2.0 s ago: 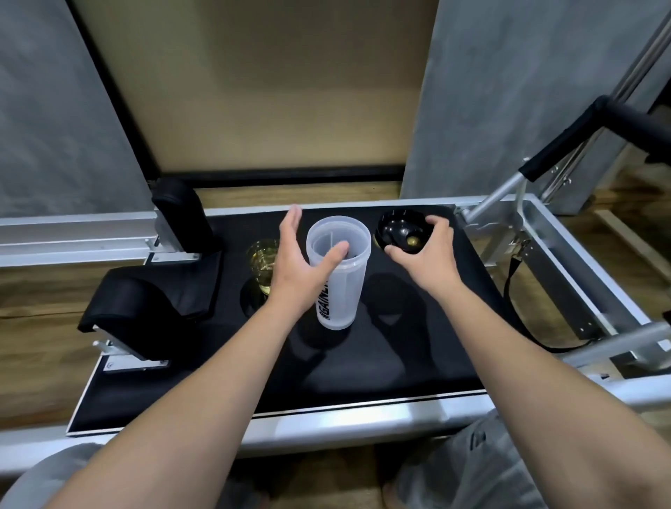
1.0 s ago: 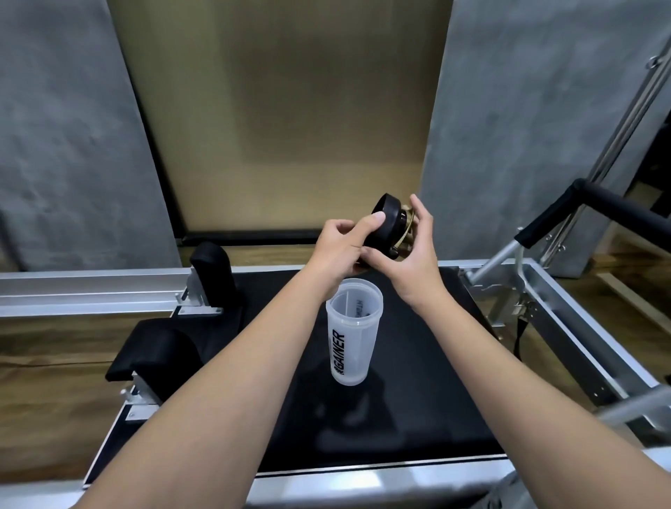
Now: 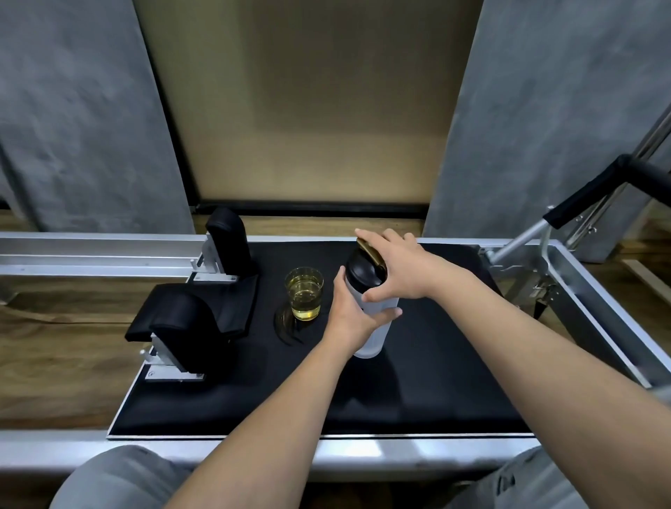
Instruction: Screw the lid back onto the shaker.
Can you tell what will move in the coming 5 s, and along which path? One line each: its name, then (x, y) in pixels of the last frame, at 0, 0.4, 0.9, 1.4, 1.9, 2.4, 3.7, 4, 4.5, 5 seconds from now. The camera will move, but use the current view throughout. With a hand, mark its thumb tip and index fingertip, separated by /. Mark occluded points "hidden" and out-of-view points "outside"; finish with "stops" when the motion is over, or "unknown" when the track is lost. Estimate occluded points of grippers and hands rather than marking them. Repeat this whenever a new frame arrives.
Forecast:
left hand: (401, 312)/(347, 268) (388, 302)/(372, 285) (393, 309)/(364, 280) (385, 303)/(346, 280) (376, 290)/(371, 286) (385, 314)/(357, 279) (384, 301)/(362, 281) (369, 282)/(372, 281) (388, 311)/(358, 283) (378, 308)/(364, 277)
right hand: (363, 299)/(358, 229) (349, 292)/(366, 228) (354, 291)/(357, 231) (332, 269)/(380, 234) (347, 296)/(364, 252) (360, 303)/(354, 262) (365, 299)/(353, 253) (352, 297)/(361, 250) (350, 291)/(379, 241) (330, 275)/(381, 226)

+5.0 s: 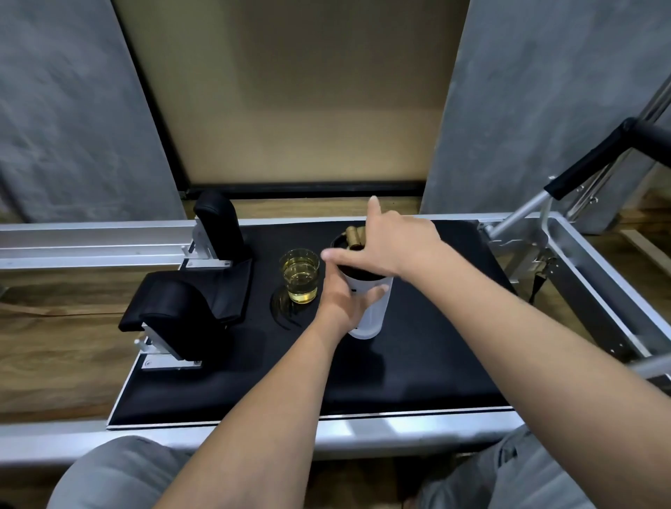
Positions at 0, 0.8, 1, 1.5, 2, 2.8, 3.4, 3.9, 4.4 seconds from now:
left hand: (376, 288)/(361, 256) (388, 291)/(354, 260) (389, 291)/(355, 262) (386, 290)/(355, 262) (389, 293)/(362, 264) (392, 293)/(358, 267) (371, 282)/(360, 281) (397, 296)/(359, 262) (357, 263)/(368, 266)
right hand: (325, 255)/(377, 201) (332, 250)/(366, 203) (355, 291)/(344, 228) (344, 268)/(362, 207) (350, 290)/(354, 214) (341, 281)/(354, 233) (332, 261)/(370, 235) (337, 273)/(364, 231) (338, 267)/(365, 232)

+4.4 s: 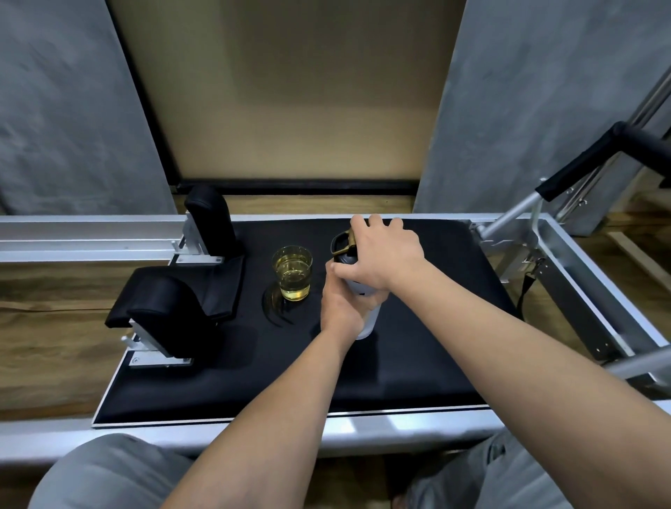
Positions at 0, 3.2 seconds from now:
black shaker lid with gold flip cap: (358, 252) (384, 226)
translucent shaker cup with black lettering: (362, 300) (378, 268)
left hand: (350, 260)/(361, 263) (363, 218)/(329, 160)
right hand: (331, 264)/(359, 230) (357, 189)/(381, 157)

